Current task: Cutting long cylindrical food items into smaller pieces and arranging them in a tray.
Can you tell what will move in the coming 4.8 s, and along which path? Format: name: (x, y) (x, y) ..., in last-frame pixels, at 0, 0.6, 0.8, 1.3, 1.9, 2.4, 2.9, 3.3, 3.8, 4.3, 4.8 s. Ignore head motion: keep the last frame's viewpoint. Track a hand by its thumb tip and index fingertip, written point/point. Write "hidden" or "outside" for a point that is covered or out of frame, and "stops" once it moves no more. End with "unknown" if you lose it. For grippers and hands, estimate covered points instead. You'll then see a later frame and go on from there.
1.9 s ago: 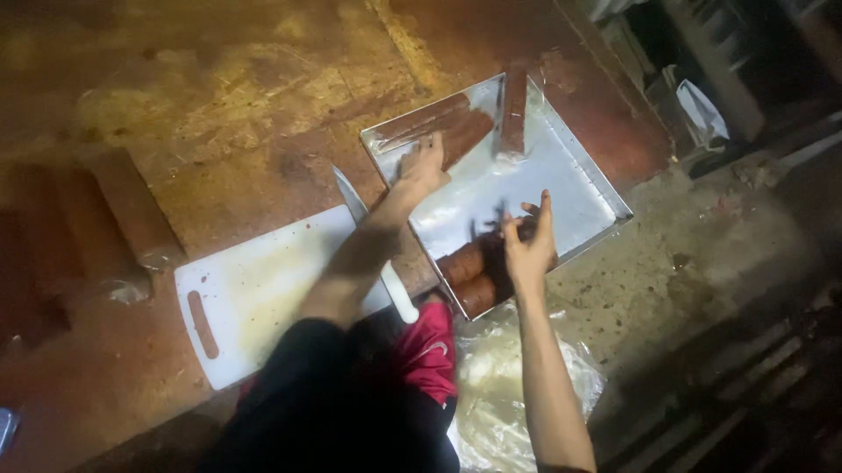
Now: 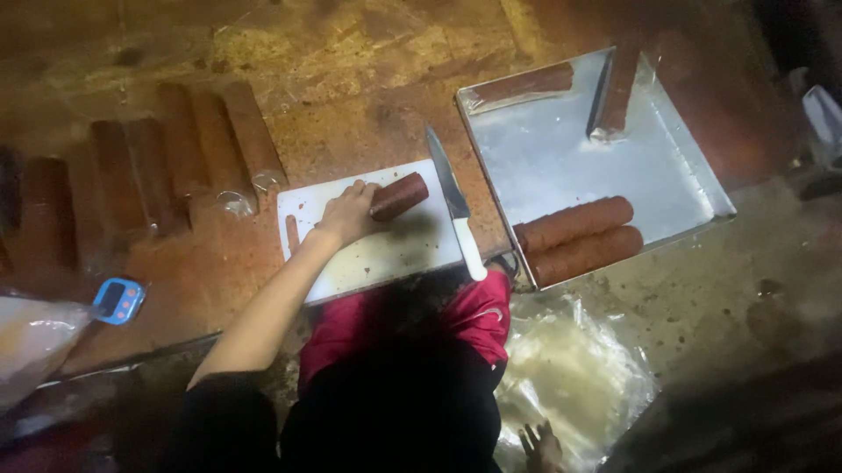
white-handled knife: (455, 204) (458, 203) (464, 214) (441, 262) (414, 182) (435, 263) (425, 253) (407, 203) (419, 263) (394, 191) (419, 281)
brown cylindrical food roll: (375, 208) (379, 225) stops
left hand: (378, 219)/(381, 189) (419, 235)/(415, 197) (419, 229)/(414, 202) (419, 222)/(416, 212) (423, 215)/(420, 202) (420, 226)/(420, 202) (409, 224)/(405, 213) (406, 221)/(404, 205) (393, 230)/(398, 214) (397, 227)/(396, 205) (387, 235)/(393, 210)
right hand: (544, 446)/(554, 444) (460, 257)/(475, 226) (461, 260)/(479, 249) (443, 320)/(447, 282) (420, 234)/(419, 200) (437, 315)/(435, 272) (431, 315)/(434, 268) (406, 259)/(414, 218) (424, 326)/(428, 281) (392, 237)/(394, 204) (424, 345)/(429, 300)

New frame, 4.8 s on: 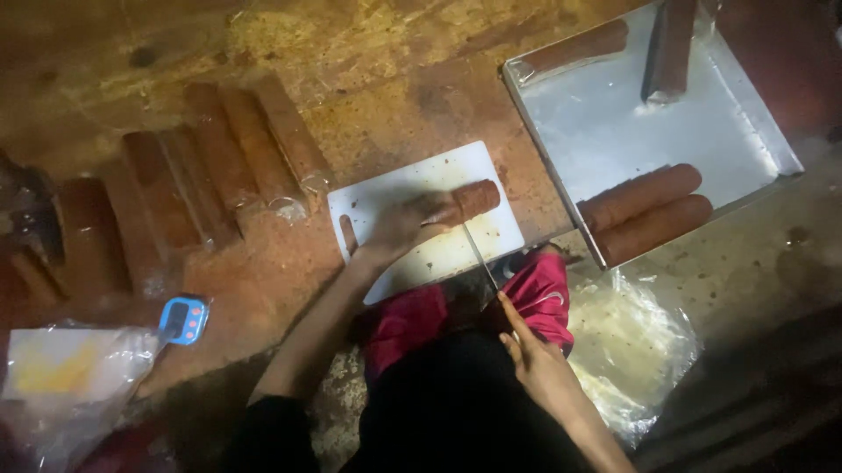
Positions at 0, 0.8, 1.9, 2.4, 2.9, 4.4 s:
white-handled knife: (488, 273) (439, 193) (423, 192) (465, 278) (410, 210) (434, 291)
left hand: (447, 229)/(450, 201) (447, 224)/(441, 202) (433, 229)/(431, 210) (418, 239)/(416, 219) (422, 237)/(419, 219) (385, 246)/(397, 219)
right hand: (505, 339)/(503, 292) (448, 250)/(445, 214) (431, 243)/(434, 208) (484, 346)/(482, 297) (431, 270)/(428, 223) (459, 350)/(454, 303)

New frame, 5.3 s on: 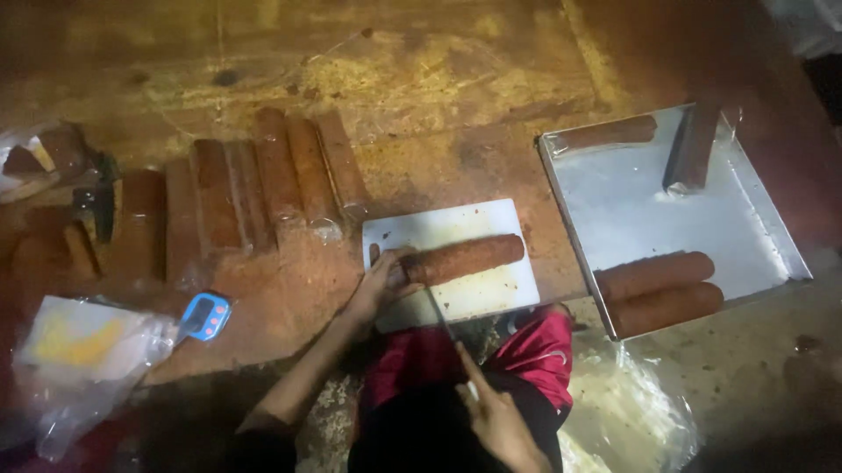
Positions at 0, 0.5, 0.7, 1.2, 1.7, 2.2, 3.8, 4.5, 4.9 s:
white-handled knife: (450, 335) (534, 233) (548, 245) (548, 245) (548, 245) (548, 245) (548, 245) (545, 248) (544, 262)
brown cylindrical food roll: (459, 260) (467, 261) (461, 256) (658, 236) (648, 247) stops
brown cylindrical food roll: (603, 134) (603, 134) (603, 134) (603, 134) (603, 134) (614, 166) (450, 254) (461, 256) (465, 255)
left hand: (422, 289)/(415, 256) (443, 292)/(423, 246) (453, 287)/(427, 245) (618, 273)/(620, 229) (601, 162)/(602, 138) (595, 207)/(581, 177) (483, 270)/(471, 232) (497, 259)/(500, 235) (505, 255)/(507, 230)
right hand: (464, 390)/(467, 344) (528, 288)/(541, 253) (496, 272)/(494, 228) (679, 249)/(676, 215) (696, 245)/(714, 209) (653, 219)/(661, 208) unknown

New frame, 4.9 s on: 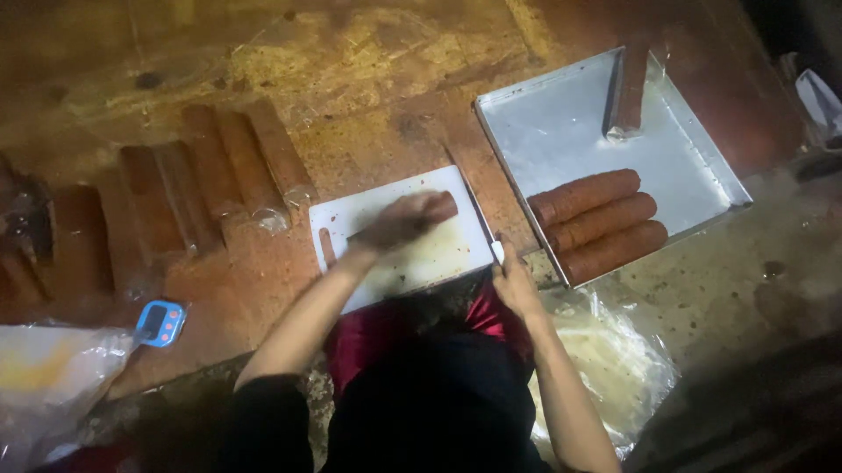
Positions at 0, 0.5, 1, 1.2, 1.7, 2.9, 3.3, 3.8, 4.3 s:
white-handled knife: (484, 221) (493, 248) (475, 264) (471, 257) (459, 229) (462, 267) (429, 204) (457, 273) (465, 285)
left hand: (443, 219)/(444, 195) (445, 224)/(441, 209) (443, 221)/(442, 208) (444, 221)/(449, 210) (445, 218)/(444, 206) (433, 227)/(430, 209) (430, 227)/(430, 210) (432, 224)/(431, 214) (418, 234)/(417, 215)
right hand: (496, 264)/(499, 235) (495, 279)/(497, 249) (493, 327)/(491, 287) (481, 310)/(478, 269) (469, 282)/(463, 246) (481, 332)/(477, 286) (443, 259)/(439, 223) (466, 331)/(468, 292) (479, 350)/(477, 301)

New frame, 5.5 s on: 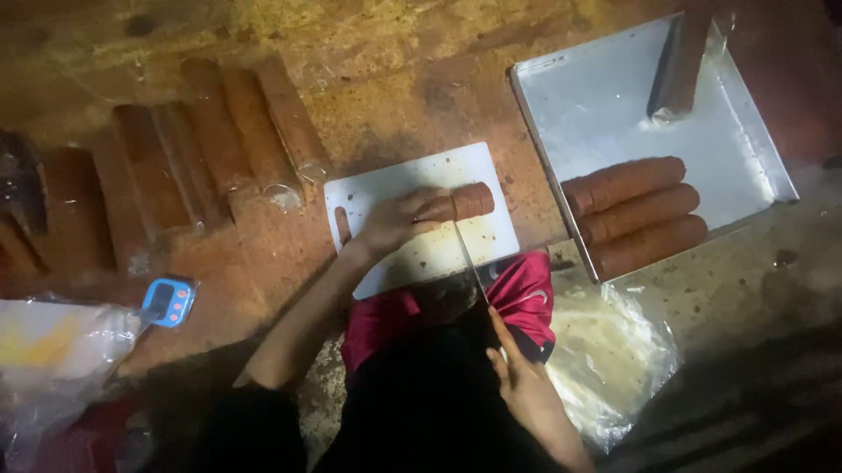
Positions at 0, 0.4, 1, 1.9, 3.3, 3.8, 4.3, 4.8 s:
white-handled knife: (479, 284) (469, 272) (445, 230) (470, 292) (444, 276) (408, 198) (450, 298) (425, 269)
left hand: (441, 226)/(442, 199) (439, 225)/(436, 207) (444, 223)/(443, 211) (423, 230)/(424, 211) (413, 235)/(415, 217) (420, 238)/(415, 215) (409, 243)/(407, 212) (402, 240)/(399, 224)
right hand: (490, 351)/(493, 307) (478, 332)/(481, 287) (452, 294)/(455, 252) (485, 369)/(484, 316) (455, 342)/(454, 293) (419, 256)/(418, 219) (465, 360)/(463, 315) (438, 328)/(436, 281)

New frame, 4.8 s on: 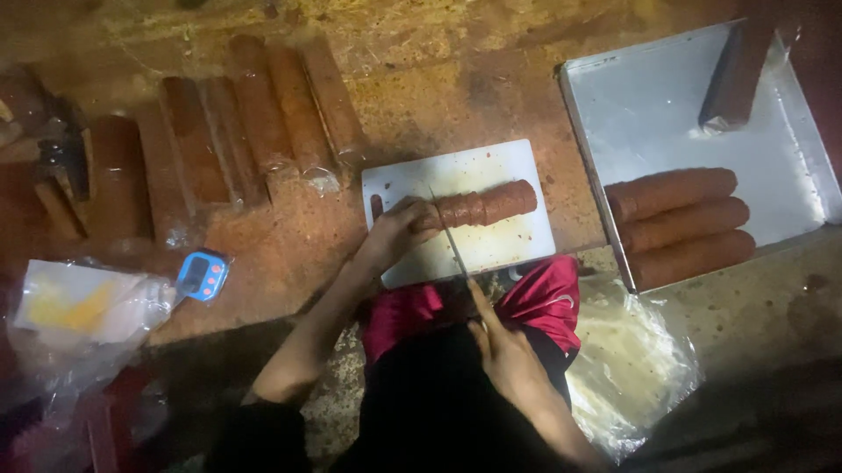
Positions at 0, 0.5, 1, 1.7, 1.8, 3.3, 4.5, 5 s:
white-handled knife: (460, 263) (449, 251) (450, 259) (442, 260) (447, 281) (556, 176) stops
brown cylindrical food roll: (468, 210) (470, 211) (466, 211) (468, 211) (464, 213) (649, 141) (743, 199) (748, 199)
left hand: (434, 232)/(432, 215) (432, 222)/(426, 215) (422, 234)/(419, 222) (427, 229)/(410, 206) (428, 228)/(418, 209) (601, 177)/(615, 129) (752, 186)/(741, 186) (765, 92)/(778, 65)
right hand: (470, 323)/(470, 276) (457, 306)/(458, 267) (463, 326)/(465, 281) (449, 310)/(444, 269) (456, 333)/(452, 289) (676, 166)/(687, 110) (773, 231)/(791, 228) (798, 317)/(812, 312)

